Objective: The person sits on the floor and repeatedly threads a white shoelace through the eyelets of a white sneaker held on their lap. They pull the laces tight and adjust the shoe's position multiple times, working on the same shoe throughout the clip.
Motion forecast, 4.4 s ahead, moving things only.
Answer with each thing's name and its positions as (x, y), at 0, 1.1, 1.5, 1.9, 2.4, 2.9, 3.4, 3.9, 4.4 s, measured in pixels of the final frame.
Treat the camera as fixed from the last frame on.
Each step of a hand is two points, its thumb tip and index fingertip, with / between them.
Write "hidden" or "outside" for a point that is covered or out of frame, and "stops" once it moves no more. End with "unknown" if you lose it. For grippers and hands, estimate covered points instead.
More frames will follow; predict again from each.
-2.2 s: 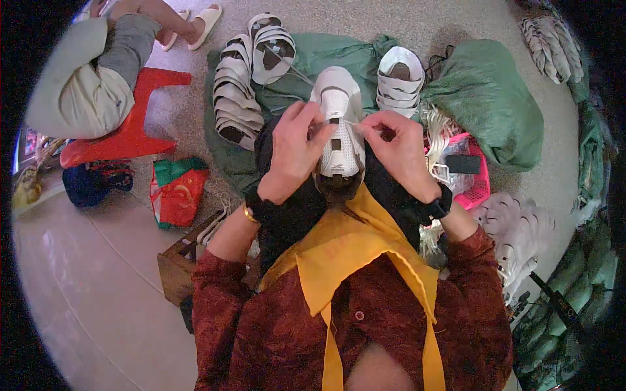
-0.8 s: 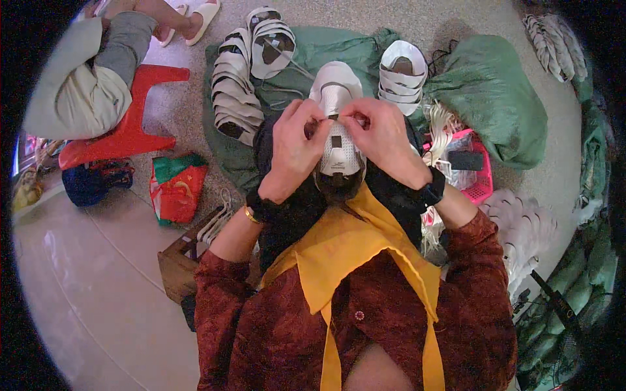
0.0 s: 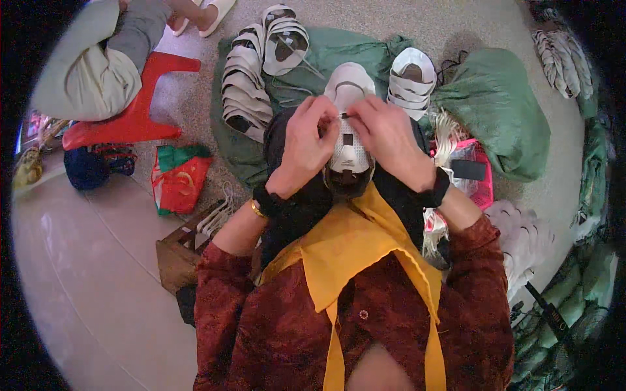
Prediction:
left hand: (335, 122)/(333, 116) (286, 127)/(283, 122) (283, 123)/(280, 122) (284, 130)/(280, 128) (198, 149)/(196, 149) (139, 176)/(137, 178) (136, 182)/(134, 182) (135, 178)/(133, 180) (113, 180)/(110, 182)
right hand: (357, 120)/(357, 114) (376, 128)/(374, 122) (378, 129)/(379, 123) (393, 137)/(393, 130) (444, 154)/(443, 147) (503, 184)/(502, 179) (521, 192)/(519, 187) (529, 202)/(528, 200) (533, 189)/(531, 190)

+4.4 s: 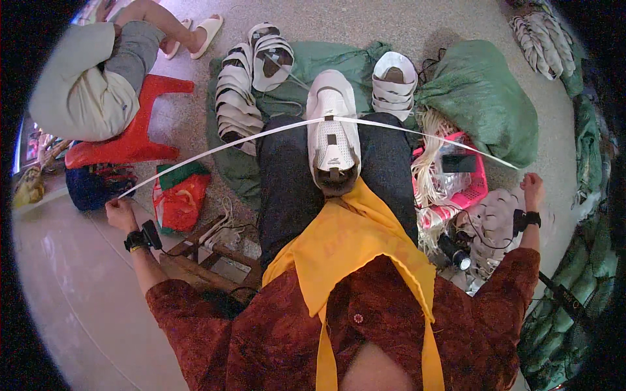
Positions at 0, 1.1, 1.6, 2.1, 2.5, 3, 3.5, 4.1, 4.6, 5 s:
left hand: (116, 198)/(113, 199) (297, 159)/(293, 157) (308, 126)/(303, 123) (309, 122)/(306, 121) (310, 116)/(311, 116) (314, 119)/(308, 118) (315, 122)/(308, 119) (338, 126)/(314, 115) (337, 127)/(314, 116) (332, 126)/(314, 116)
right hand: (527, 173)/(525, 174) (368, 132)/(363, 125) (354, 112)/(349, 99) (346, 114)/(350, 108) (347, 115)/(354, 113) (347, 114)/(354, 113) (347, 114)/(352, 112) (350, 127)/(349, 112) (351, 127)/(351, 118) (350, 131)/(348, 124)

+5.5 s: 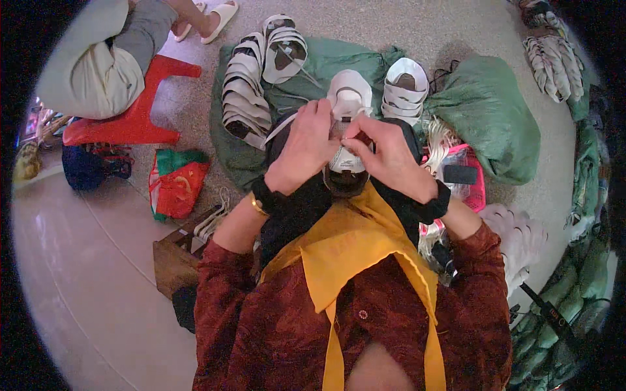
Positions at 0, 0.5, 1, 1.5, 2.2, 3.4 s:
white shoelace: (344, 122) (336, 121) (337, 121) (339, 121) (377, 145) (373, 123)
left hand: (337, 129)/(328, 113) (329, 127)/(328, 114) (329, 126)/(329, 118) (330, 125)/(326, 120) (367, 157)/(367, 154) (373, 134)/(368, 135)
right hand: (351, 142)/(353, 137) (343, 129)/(344, 123) (343, 127)/(346, 125) (344, 127)/(349, 124) (397, 167)/(399, 160) (378, 127)/(374, 124)

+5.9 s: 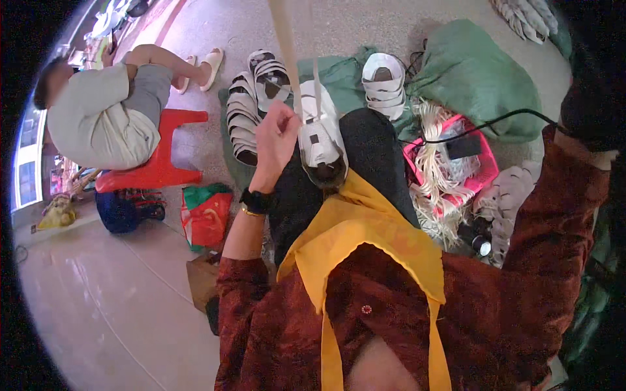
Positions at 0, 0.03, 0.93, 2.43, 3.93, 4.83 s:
white shoelace: (305, 103) (304, 102) (326, 104) (317, 128) stops
left hand: (295, 117)/(290, 118) (295, 117)/(290, 118) (309, 127)/(301, 125) (300, 127)/(297, 128) (305, 123)/(304, 129) (302, 130)/(300, 123)

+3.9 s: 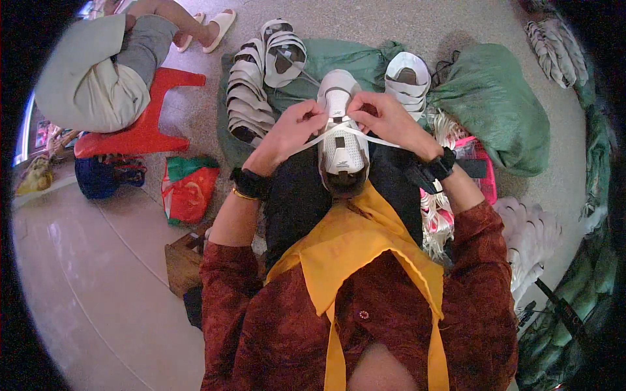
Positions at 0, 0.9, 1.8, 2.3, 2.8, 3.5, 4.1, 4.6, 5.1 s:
left hand: (327, 118)/(323, 124) (320, 123)/(321, 116) (326, 133)/(318, 132) (318, 141)/(309, 138) (332, 141)/(327, 148) (316, 125)/(308, 124) (310, 140)/(305, 135) (252, 160)/(247, 157) (172, 183)/(169, 184)
right hand: (351, 115)/(352, 116) (371, 136)/(372, 133) (356, 117)/(357, 113) (362, 135)/(365, 130) (357, 135)/(362, 128) (369, 132)/(368, 126) (372, 135)/(367, 129) (451, 150)/(451, 143) (512, 175)/(509, 170)

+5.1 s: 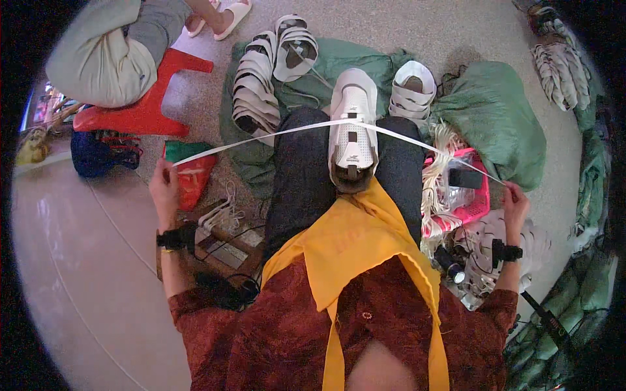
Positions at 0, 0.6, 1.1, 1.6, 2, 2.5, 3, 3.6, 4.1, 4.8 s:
left hand: (171, 165)/(168, 165) (144, 171)/(141, 172) (142, 158)/(139, 160) (268, 183)/(265, 186) (320, 140)/(314, 142) (324, 122)/(317, 123) (328, 119)/(321, 120) (330, 122)/(323, 124) (333, 121)/(326, 123) (335, 124)/(327, 126)
right hand: (507, 187)/(505, 182) (529, 194)/(528, 190) (504, 183)/(504, 188) (432, 170)/(423, 166) (384, 126)/(382, 121) (378, 121)/(374, 117) (372, 121)/(377, 122) (372, 122)/(375, 119) stops

